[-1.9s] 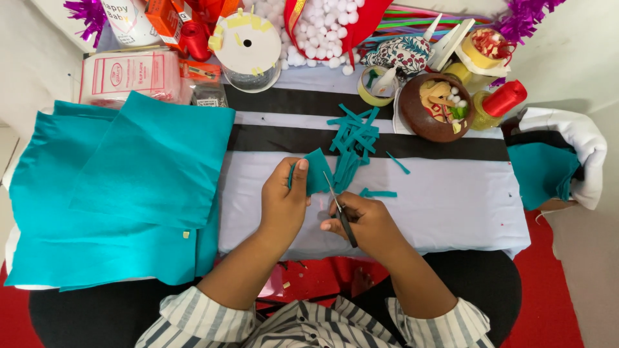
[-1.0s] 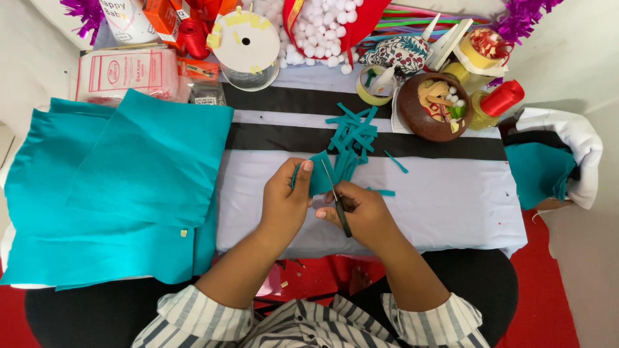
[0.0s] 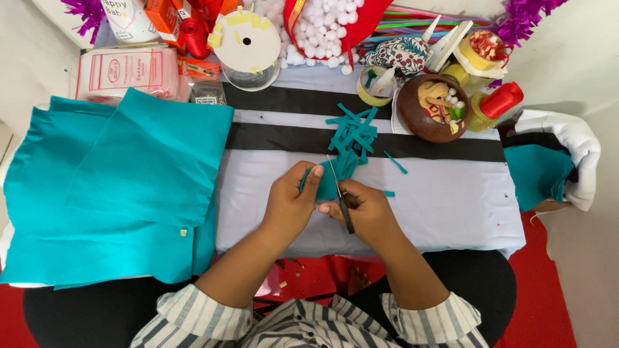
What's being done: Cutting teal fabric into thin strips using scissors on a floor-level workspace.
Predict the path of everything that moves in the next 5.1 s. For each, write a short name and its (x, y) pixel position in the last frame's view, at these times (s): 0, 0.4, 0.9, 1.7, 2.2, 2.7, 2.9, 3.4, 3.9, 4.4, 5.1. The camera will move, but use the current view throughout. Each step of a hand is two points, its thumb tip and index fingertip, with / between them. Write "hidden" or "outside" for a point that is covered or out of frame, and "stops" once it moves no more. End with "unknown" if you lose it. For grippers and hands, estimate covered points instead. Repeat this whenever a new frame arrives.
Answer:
black-handled scissors: (341, 197) (368, 186) (389, 187) (387, 190) (383, 190) (351, 209) (349, 210) (348, 208) (347, 208) stops
small teal fabric piece: (324, 181) (326, 179) (344, 197) (344, 188) (326, 174) (314, 162) (316, 163) (324, 169) stops
left hand: (318, 168)/(324, 181) (317, 169)/(325, 176) (330, 182)/(334, 189) (327, 183)/(335, 175) (325, 181)/(321, 150) (315, 174)/(314, 157) (319, 177)/(313, 156) (327, 187)/(321, 161) stops
right hand: (320, 207)/(330, 201) (341, 189)/(354, 177) (361, 191)/(375, 181) (357, 188)/(374, 182) (353, 190)/(368, 178) (334, 222)/(344, 212) (331, 224)/(340, 212) (329, 220)/(338, 210) stops

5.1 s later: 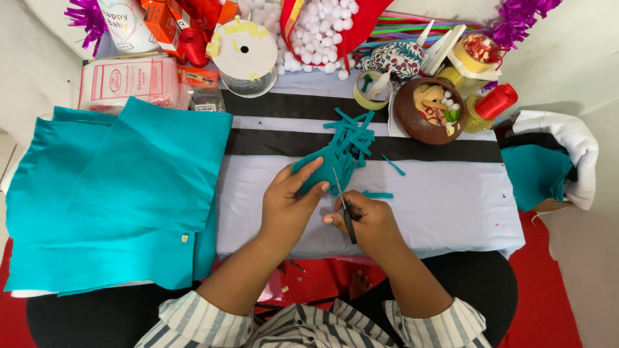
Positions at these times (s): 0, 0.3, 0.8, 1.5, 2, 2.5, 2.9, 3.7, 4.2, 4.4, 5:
small teal fabric piece: (320, 171) (322, 172) (327, 178) (327, 177) (331, 183) (331, 182) (318, 169) (322, 173) (320, 172) (320, 172) (328, 180)
left hand: (324, 187)/(318, 160) (324, 189)/(319, 162) (334, 194)/(329, 166) (333, 195)/(328, 166) (338, 198)/(336, 170) (337, 197)/(336, 169) (318, 181)/(314, 155) (327, 188)/(322, 161) (325, 186)/(319, 158) (324, 187)/(316, 157) (332, 196)/(326, 164)
right hand: (326, 217)/(336, 212) (326, 220)/(337, 212) (328, 212)/(337, 206) (328, 210)/(337, 205) (331, 207)/(338, 204) (332, 204)/(337, 201) (332, 219)/(344, 211) (326, 220)/(335, 213) (325, 219)/(336, 213) (325, 220)/(335, 212) (329, 216)/(339, 209)

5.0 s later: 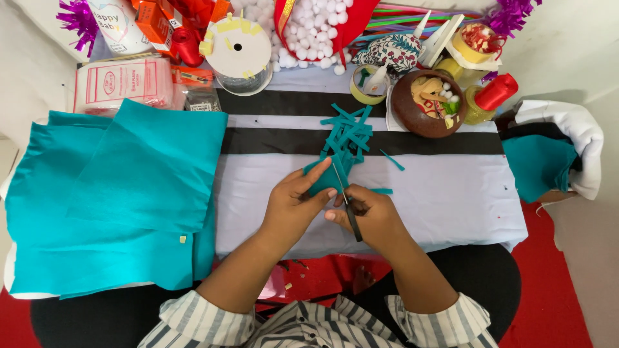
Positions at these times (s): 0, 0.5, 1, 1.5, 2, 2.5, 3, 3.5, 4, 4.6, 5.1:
black-handled scissors: (347, 203) (346, 201) (348, 199) (375, 182) (345, 207) (344, 206) (342, 206) (343, 205) (343, 204) (346, 202) (346, 199)
small teal fabric piece: (326, 178) (326, 177) (330, 180) (316, 168) (316, 165) (322, 168) (322, 167) (322, 167) (321, 165) (329, 170) (328, 169)
left hand: (330, 193)/(323, 162) (330, 193)/(323, 159) (334, 196)/(330, 163) (311, 179)/(312, 153) (313, 178)/(303, 151) (316, 178)/(317, 160) (316, 182)/(311, 157) (319, 182)/(313, 155) (319, 181)/(312, 154) (324, 187)/(319, 160) (322, 187)/(317, 158)
right hand: (328, 214)/(338, 207) (328, 212)/(337, 205) (327, 207)/(335, 202) (352, 182)/(356, 182) (326, 218)/(338, 209) (325, 215)/(335, 209) (323, 217)/(332, 211) (324, 216)/(333, 209) (325, 216)/(334, 210) (328, 212)/(335, 205) (327, 211)/(336, 204)

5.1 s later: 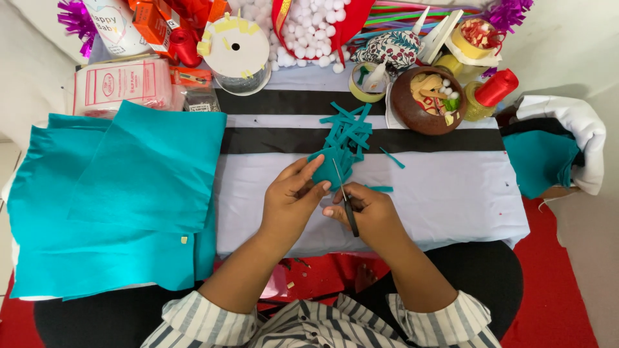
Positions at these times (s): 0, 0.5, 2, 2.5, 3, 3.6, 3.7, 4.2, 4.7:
left hand: (322, 186)/(315, 158) (331, 191)/(328, 162) (321, 184)/(310, 155) (319, 183)/(308, 154) (324, 184)/(314, 156) (329, 186)/(321, 156) stops

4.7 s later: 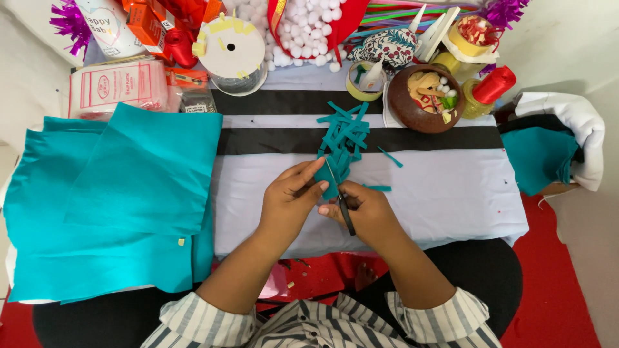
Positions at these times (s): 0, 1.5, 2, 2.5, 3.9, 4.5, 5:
small teal fabric piece: (326, 179) (313, 165) (312, 165) (312, 164) (313, 164) (320, 171) (321, 171)
left hand: (325, 185)/(322, 158) (312, 179)/(302, 152) (313, 180)/(301, 151) (312, 180)/(301, 150) (313, 182)/(301, 151) (322, 189)/(315, 157) (322, 189)/(314, 156)

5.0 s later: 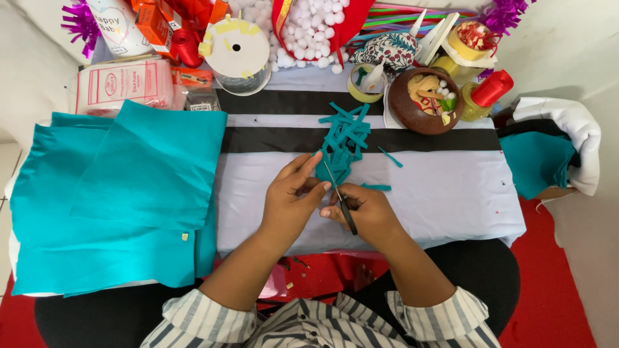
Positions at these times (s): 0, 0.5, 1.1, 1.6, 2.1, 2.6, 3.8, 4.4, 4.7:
black-handled scissors: (340, 199) (341, 196) (342, 195) (344, 194) (367, 181) (367, 186) (368, 186) (340, 211) (338, 210)
small teal fabric piece: (323, 169) (326, 169) (329, 171) (330, 173) (321, 171) (336, 197) (338, 187) (314, 162) (318, 162)
left hand: (324, 187)/(316, 154) (330, 189)/(323, 154) (329, 189)/(323, 155) (331, 191)/(328, 157) (320, 184)/(321, 153) (334, 211)/(341, 160) (331, 188)/(337, 178) (316, 178)/(313, 154) (320, 181)/(315, 154)
right hand: (321, 211)/(329, 206) (322, 205)/(330, 202) (322, 205)/(329, 200) (325, 203)/(329, 200) (342, 183)/(346, 178) (341, 192)/(349, 172) (341, 191)/(352, 178) (322, 223)/(333, 215) (319, 220)/(331, 213)

